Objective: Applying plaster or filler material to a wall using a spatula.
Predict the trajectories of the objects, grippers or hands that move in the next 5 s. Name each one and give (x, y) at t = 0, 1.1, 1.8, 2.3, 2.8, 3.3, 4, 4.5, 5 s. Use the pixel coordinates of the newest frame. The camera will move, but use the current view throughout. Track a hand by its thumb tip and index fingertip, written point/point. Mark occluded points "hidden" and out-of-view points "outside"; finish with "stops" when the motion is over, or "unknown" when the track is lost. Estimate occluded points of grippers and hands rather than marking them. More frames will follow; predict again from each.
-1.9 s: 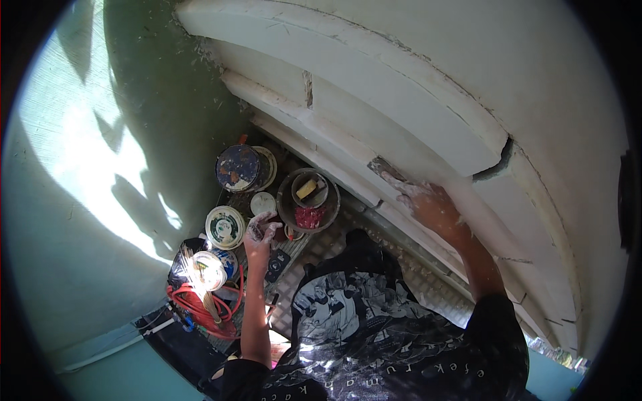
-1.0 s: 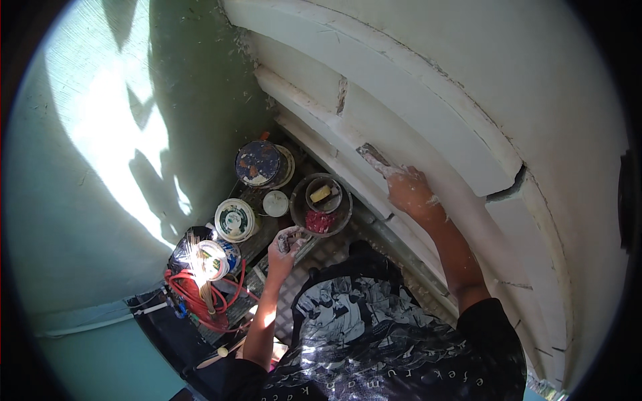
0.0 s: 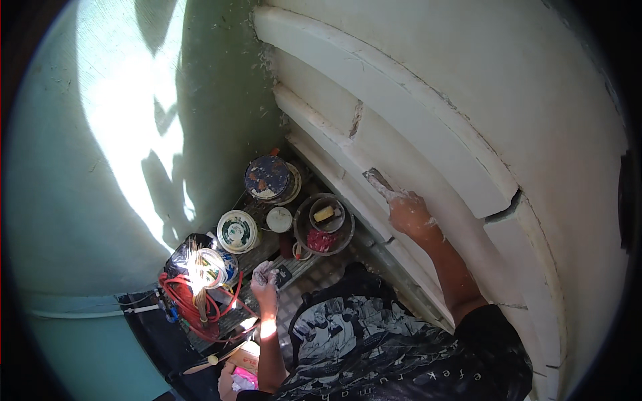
putty knife with black and yellow handle: (386, 189) (436, 252) (442, 243) (441, 242) (442, 241) (447, 248) (449, 248) (438, 243) (431, 237)
small folded piece of sandpaper: (265, 278) (290, 251) (367, 217) (371, 214) (375, 214) stops
left hand: (271, 272)/(264, 262) (294, 249)/(292, 239) (362, 210)/(382, 192) (369, 208)/(388, 188) stops
right hand: (394, 211)/(380, 185) (437, 281)/(438, 255) (458, 254)/(457, 260) (475, 254)/(462, 259) (477, 251)/(464, 258) (478, 255)/(465, 261) (464, 258)/(462, 254) (451, 251)/(448, 249) (442, 249)/(440, 246)

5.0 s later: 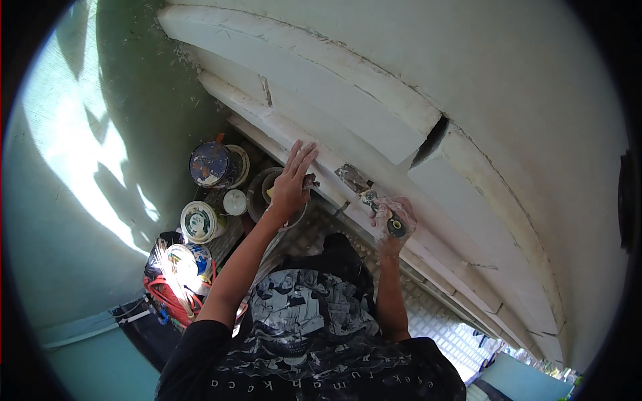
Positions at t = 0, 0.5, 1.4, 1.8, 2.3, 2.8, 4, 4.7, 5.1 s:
putty knife with black and yellow handle: (370, 197) (388, 212) (379, 206) (370, 194) (339, 177) (342, 169) (298, 132) (406, 237) (410, 244)
small folded piece of sandpaper: (312, 183) (311, 184) (317, 185) (319, 199) (269, 246) (263, 247) (243, 247) (250, 180) (258, 136)
left hand: (306, 180)/(316, 153) (304, 181)/(314, 152) (308, 183)/(318, 154) (313, 194)/(326, 170) (270, 249)/(272, 232) (264, 252)/(265, 234) (247, 249)/(244, 232) (321, 188)/(337, 170) (253, 135)/(255, 112)
right hand: (386, 210)/(383, 207) (401, 216)/(395, 217) (394, 212)/(386, 213) (383, 196)/(376, 197) (353, 179)/(349, 180) (360, 168)/(355, 174) (298, 126)/(302, 129) (421, 253)/(417, 242) (426, 252)/(425, 247)

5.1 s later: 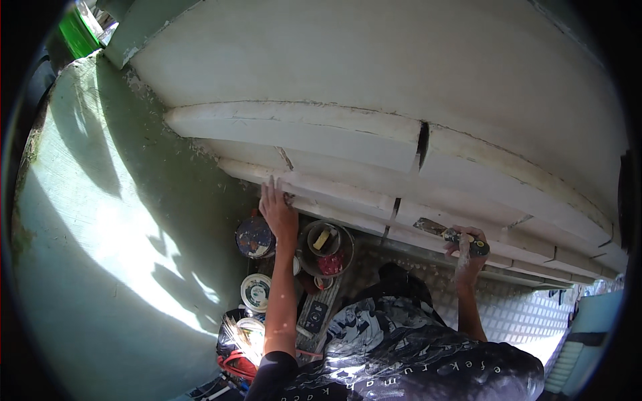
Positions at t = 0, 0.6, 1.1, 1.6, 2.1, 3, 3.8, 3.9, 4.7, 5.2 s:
putty knife with black and yellow handle: (449, 235) (432, 217) (434, 212) (439, 218) (408, 210) (392, 210) (310, 192) (299, 186) (320, 188) (311, 189)
small folded piece of sandpaper: (289, 198) (272, 207) (357, 220) (296, 268) (308, 303) (313, 304) (316, 307) (316, 306) (308, 327) (309, 341)
left hand: (285, 199)/(279, 179) (267, 211)/(257, 191) (352, 218)/(355, 194) (296, 273)/(288, 258) (306, 305)/(296, 293) (312, 304)/(303, 295) (318, 302)/(312, 301) (319, 301)/(312, 301) (309, 322)/(311, 324) (301, 340)/(303, 335)
right hand: (465, 234)/(463, 231) (441, 229)/(445, 215) (451, 226)/(450, 209) (455, 234)/(456, 217) (428, 226)/(419, 210) (404, 226)/(402, 210) (323, 203)/(317, 189) (312, 197)/(306, 185) (334, 199)/(325, 184) (317, 209)/(316, 188)

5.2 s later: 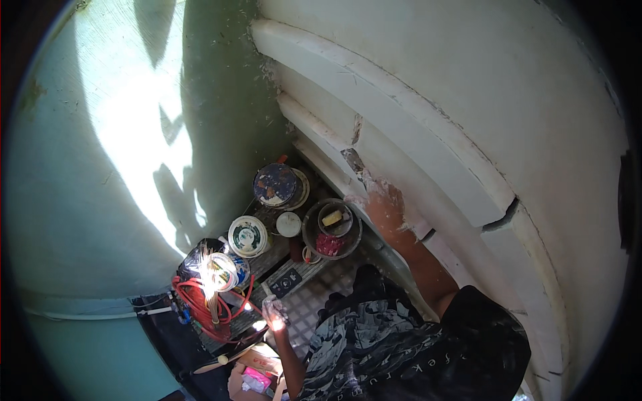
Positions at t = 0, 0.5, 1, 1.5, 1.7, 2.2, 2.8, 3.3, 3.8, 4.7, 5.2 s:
putty knife with black and yellow handle: (362, 173) (395, 261) (430, 258) (429, 235) (419, 227) (430, 239) (434, 254) (385, 199) (371, 178) (369, 178) (358, 162)
small folded piece of sandpaper: (274, 307) (319, 268) (363, 206) (319, 205) (303, 204) (313, 261) (303, 255) (317, 248) (300, 257) (283, 280) (283, 281)
left hand: (267, 302)/(271, 298) (319, 274)/(321, 253) (360, 199)/(373, 177) (355, 204)/(367, 180) (296, 206)/(299, 179) (305, 272)/(310, 250) (301, 264)/(303, 242) (323, 253)/(321, 233) (309, 252)/(304, 237) (274, 269)/(274, 258) (276, 271)/(275, 260)
right hand: (358, 195)/(367, 174) (402, 273)/(411, 258) (438, 270)/(448, 258) (438, 253)/(448, 238) (425, 242)/(434, 229) (433, 255)/(445, 246) (437, 268)/(447, 259) (388, 213)/(398, 202) (374, 188)/(383, 176) (373, 189)/(382, 176) (359, 174)/(367, 160)

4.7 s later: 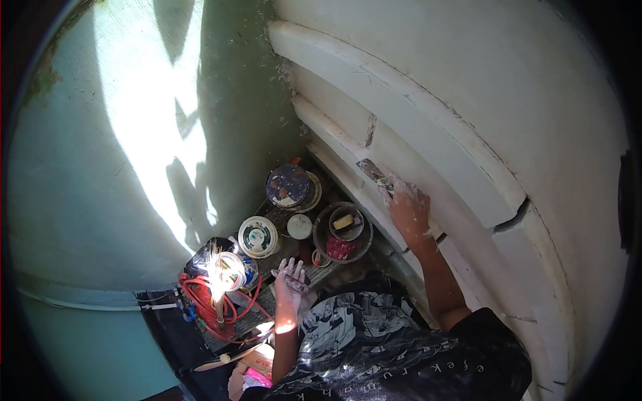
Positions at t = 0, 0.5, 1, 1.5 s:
putty knife with black and yellow handle: (381, 180) (370, 165) (347, 145) (362, 237)
small folded piece of sandpaper: (291, 281) (291, 282) (291, 286) (316, 229)
left hand: (283, 269)/(283, 259) (284, 272)/(284, 261) (290, 275)/(285, 262) (320, 237)/(319, 209)
right hand: (385, 191)/(393, 179) (371, 177)/(379, 164) (351, 156)/(360, 144) (365, 246)/(374, 238)

